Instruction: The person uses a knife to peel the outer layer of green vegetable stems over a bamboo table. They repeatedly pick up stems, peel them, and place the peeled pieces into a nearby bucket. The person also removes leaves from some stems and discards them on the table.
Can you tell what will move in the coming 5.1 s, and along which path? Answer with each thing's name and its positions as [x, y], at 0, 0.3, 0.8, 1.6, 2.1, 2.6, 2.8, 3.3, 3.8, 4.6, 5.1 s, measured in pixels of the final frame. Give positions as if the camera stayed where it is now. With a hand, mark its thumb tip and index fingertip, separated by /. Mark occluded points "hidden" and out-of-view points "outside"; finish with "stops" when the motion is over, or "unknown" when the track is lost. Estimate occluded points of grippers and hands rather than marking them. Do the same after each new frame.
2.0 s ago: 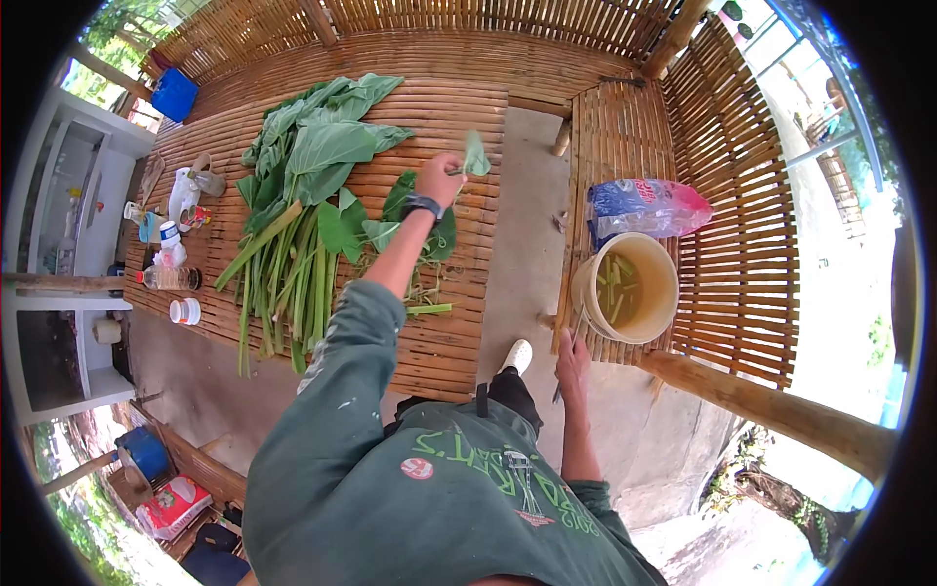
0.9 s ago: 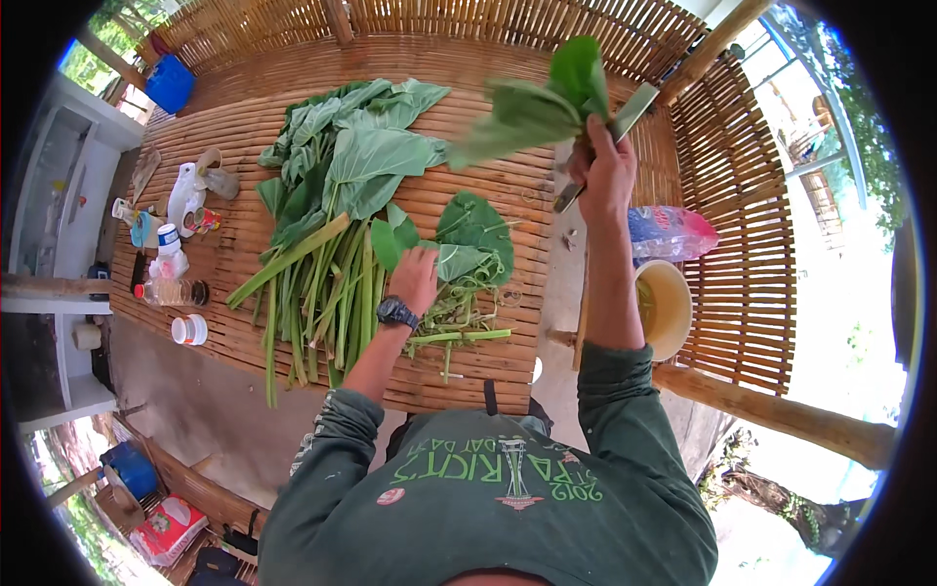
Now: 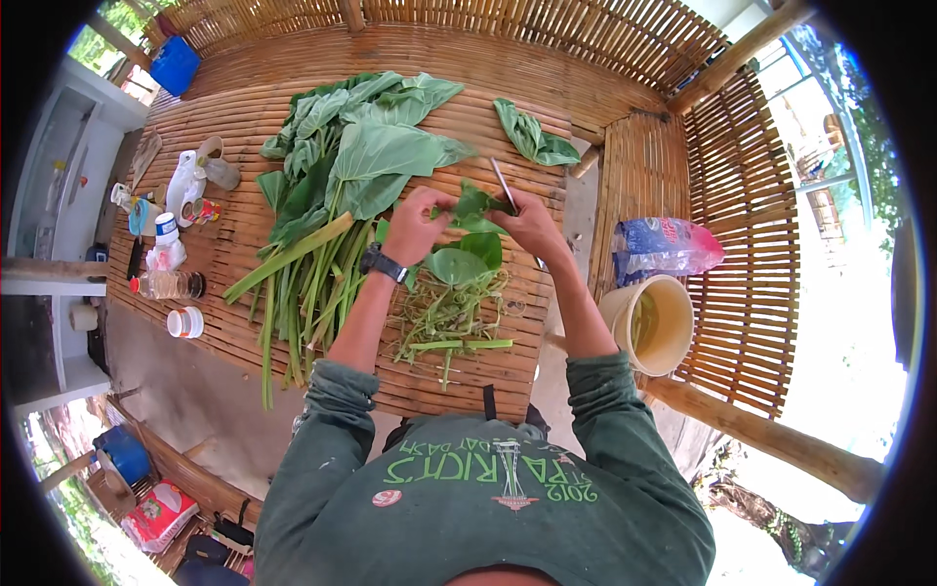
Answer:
kitchen knife: [512, 202] [559, 137] [547, 157] [531, 171] [504, 250] [489, 244] [473, 247] [479, 312] hidden hidden [467, 356]
broad dark green taro leaf: [474, 211] [502, 158] [512, 144] [502, 142] [502, 142] [502, 142] [502, 142] [502, 142] [502, 142] [502, 142] hidden
pale green taro leaf: [463, 261] [463, 261] [481, 228] [479, 178] [481, 180] [481, 180] [481, 180] [481, 180] [481, 180] hidden hidden
small bright green taro leaf: [384, 234] [384, 234] [384, 234] [403, 236] [473, 234] [476, 246] [488, 222] [475, 253] [475, 245] [486, 167] [493, 181]
thin green stem: hidden hidden hidden hidden hidden [381, 298] [375, 299] [371, 303] [400, 294] [393, 295] [377, 300]
left hand: [449, 217]/[449, 200] [430, 241]/[434, 218] [452, 228]/[459, 215] [395, 239]/[394, 218] [437, 250]/[431, 228] [454, 265]/[449, 263] [454, 265]/[449, 266] [446, 266]/[444, 264] [394, 300]/[395, 285] [372, 311]/[376, 299] [384, 304]/[387, 296]
right hand: [487, 214]/[493, 203] [528, 145]/[535, 141] [520, 173]/[528, 151] [503, 183]/[513, 166] [480, 252]/[488, 252] [485, 256]/[487, 258] [472, 264]/[474, 265] [477, 318]/[483, 321] [466, 259]/[485, 256] [495, 173]/[506, 170] [470, 370]/[475, 371]

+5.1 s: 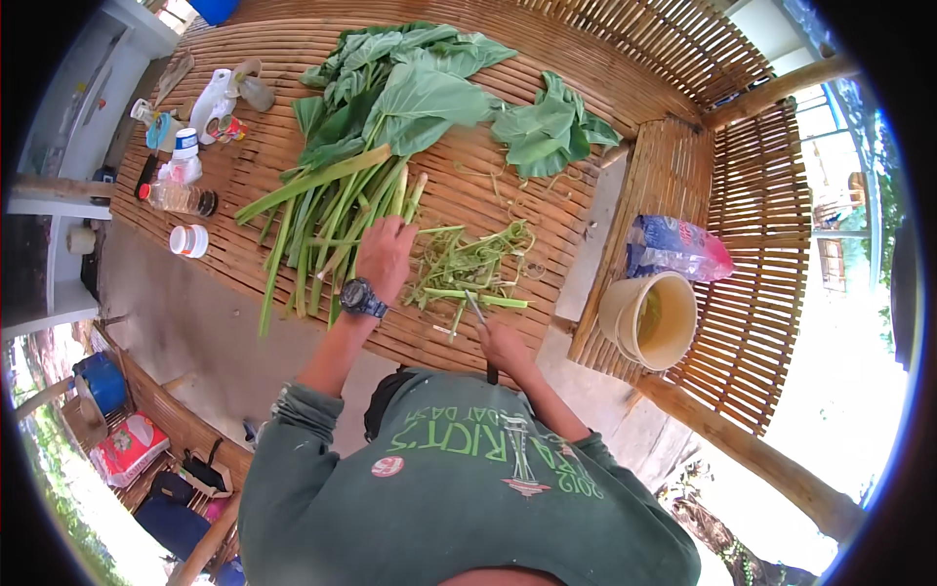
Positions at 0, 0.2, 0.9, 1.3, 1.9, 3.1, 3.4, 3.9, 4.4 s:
kitchen knife: [477, 312] [502, 277] [500, 261] [466, 272] [493, 257] [521, 277] [502, 260] [443, 278] [526, 262]
thin green stem: [403, 234] [423, 201] [415, 249] [413, 259] [442, 242] [368, 222] [368, 222] [443, 240] [411, 237]
left hand: [410, 239]/[414, 232] [425, 219]/[423, 211] [420, 244]/[418, 241] [437, 253]/[433, 249] [455, 246]/[450, 246] [342, 217]/[343, 207] [354, 226]/[348, 211] [437, 263]/[438, 243] [383, 241]/[384, 229]
right hand: [480, 326]/[483, 329] [482, 293]/[485, 286] [487, 281]/[495, 265] [472, 279]/[466, 281] [480, 262]/[481, 253] [503, 277]/[507, 277] [494, 271]/[505, 257] [448, 302]/[451, 254] [531, 254]/[515, 265]

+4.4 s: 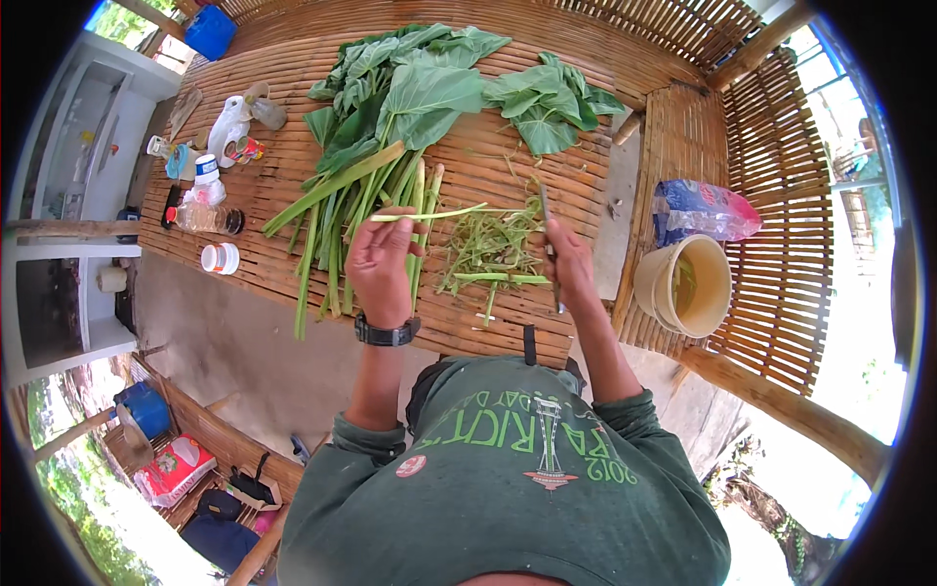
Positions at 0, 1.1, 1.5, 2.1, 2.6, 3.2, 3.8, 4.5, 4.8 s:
kitchen knife: [549, 234] [470, 240] [565, 232] [477, 249] [478, 238] [591, 285] [568, 249] [646, 258] [638, 300]
thin green stem: [429, 215] [482, 211] [445, 210] [466, 201] [478, 208] [395, 194] [445, 211] [548, 269] [615, 302]
left hand: [402, 222]/[402, 211] [469, 242]/[462, 222] [411, 225]/[406, 211] [453, 231]/[446, 217] [461, 240]/[457, 223] [354, 214]/[347, 202] [401, 217]/[394, 199] [538, 274]/[535, 257] [615, 307]/[612, 294]
right hand: [552, 225]/[539, 239] [482, 261]/[471, 227] [567, 224]/[551, 239] [490, 270]/[490, 224] [492, 257]/[477, 231] [589, 253]/[580, 259] [552, 258]/[556, 257] [619, 259]/[609, 265] [631, 313]/[628, 303]

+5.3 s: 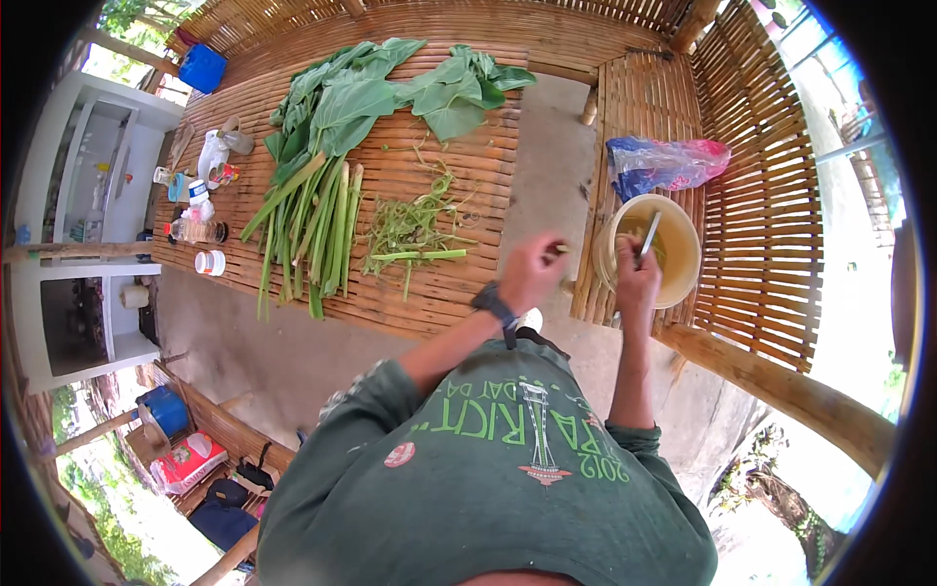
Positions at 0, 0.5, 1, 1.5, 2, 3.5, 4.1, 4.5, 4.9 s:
kitchen knife: [647, 242] [666, 305] [465, 243] [397, 257] [412, 253] [397, 219] [452, 230] [334, 241] [392, 217]
thick green stem: [419, 255] [419, 255] [435, 243] [393, 261] [366, 248] [353, 226] [312, 207] [344, 215] [359, 226]
left hand: [573, 259]/[570, 244] [478, 259]/[477, 243] [431, 254]/[429, 240] [392, 267]/[389, 251] [356, 254]/[355, 240] [342, 235]/[333, 222] [306, 218]/[300, 205] [354, 237]/[344, 217] [351, 237]/[343, 223]
right hand: [624, 242]/[625, 240] [657, 297]/[662, 290] [479, 259]/[479, 245] [407, 273]/[405, 254] [416, 249]/[406, 265] [398, 232]/[401, 220] [443, 242]/[461, 223] [338, 257]/[344, 219] [395, 232]/[394, 220]

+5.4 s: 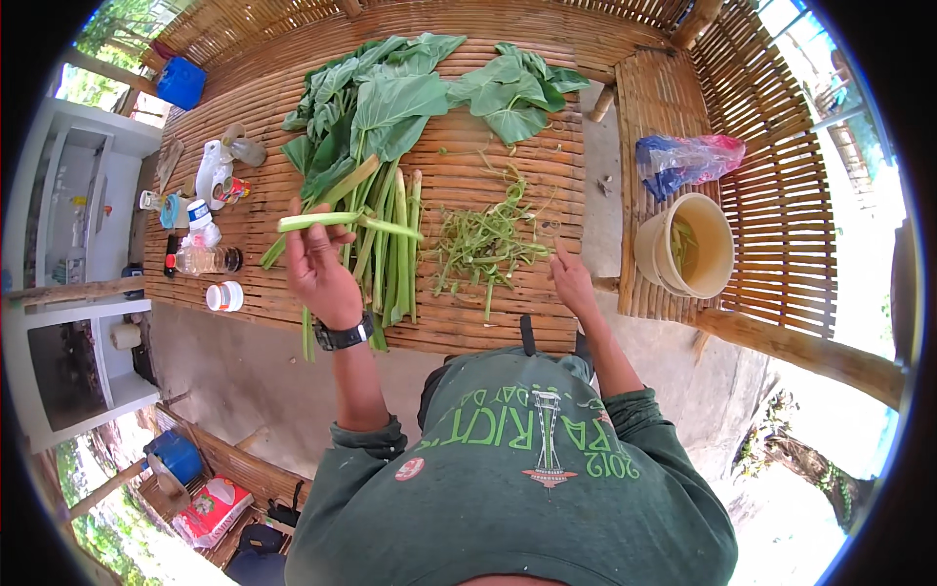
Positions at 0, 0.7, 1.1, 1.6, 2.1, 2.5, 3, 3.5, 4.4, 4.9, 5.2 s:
kitchen knife: [558, 246] [468, 250] [551, 230] [532, 238] [477, 258] [514, 217] [576, 233] [464, 252] [575, 246] [499, 228] [470, 235]
thick green stem: [351, 218] [464, 215] [441, 226] [390, 204] [462, 211] [460, 230] [393, 207] [464, 214] [400, 210] [439, 226] [434, 235]
left hand: [315, 223]/[301, 201] [456, 246]/[457, 226] [397, 241]/[389, 224] [380, 225]/[364, 211] [452, 240]/[453, 224] [451, 247]/[439, 233] [360, 227]/[349, 208] [452, 237]/[451, 213] [350, 233]/[341, 212] [406, 232]/[408, 220] [437, 244]/[432, 221]
right hand: [551, 256]/[552, 246] [486, 269]/[478, 233] [556, 228]/[546, 219] [540, 254]/[543, 236] [485, 278]/[485, 227] [523, 233]/[511, 216] [570, 237]/[570, 226] [477, 271]/[473, 226] [572, 244]/[578, 239] [485, 238]/[495, 221] [465, 245]/[473, 237]

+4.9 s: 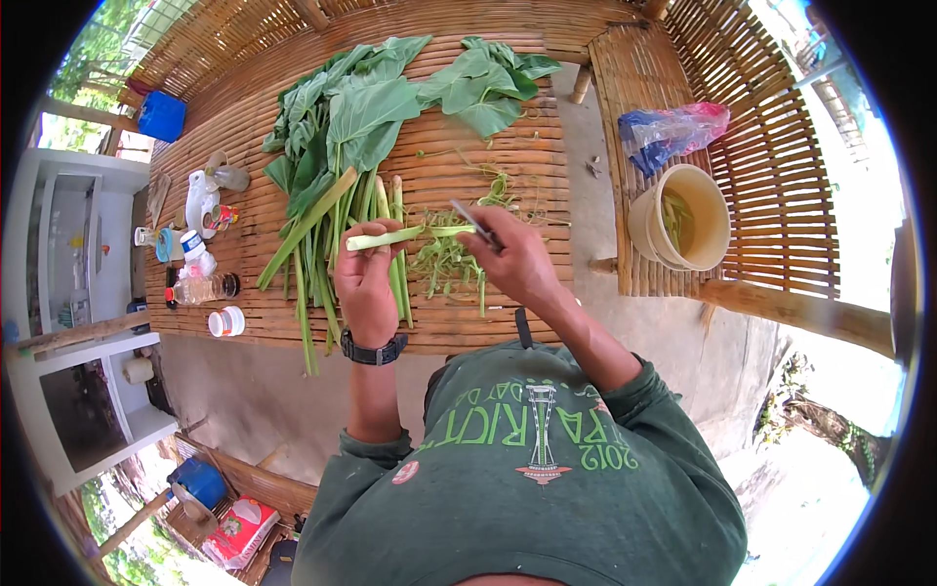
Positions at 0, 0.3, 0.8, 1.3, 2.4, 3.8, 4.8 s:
kitchen knife: [477, 226] [448, 236] [548, 229] [494, 218] [485, 239] [601, 211] [506, 241]
thick green stem: [416, 231] [412, 241] [383, 225] [444, 260] [480, 228] [545, 209] [509, 242]
left hand: [383, 241]/[383, 230] [415, 250]/[407, 227] [355, 237]/[341, 216] [428, 234]/[418, 208] [463, 247]/[455, 237] [546, 227]/[534, 213] [493, 248]/[480, 238]
right hand: [463, 238]/[472, 219] [445, 247]/[452, 238] [550, 237]/[553, 236] [478, 230]/[487, 213] [483, 259]/[489, 231] [616, 222]/[603, 209] [524, 249]/[509, 230]

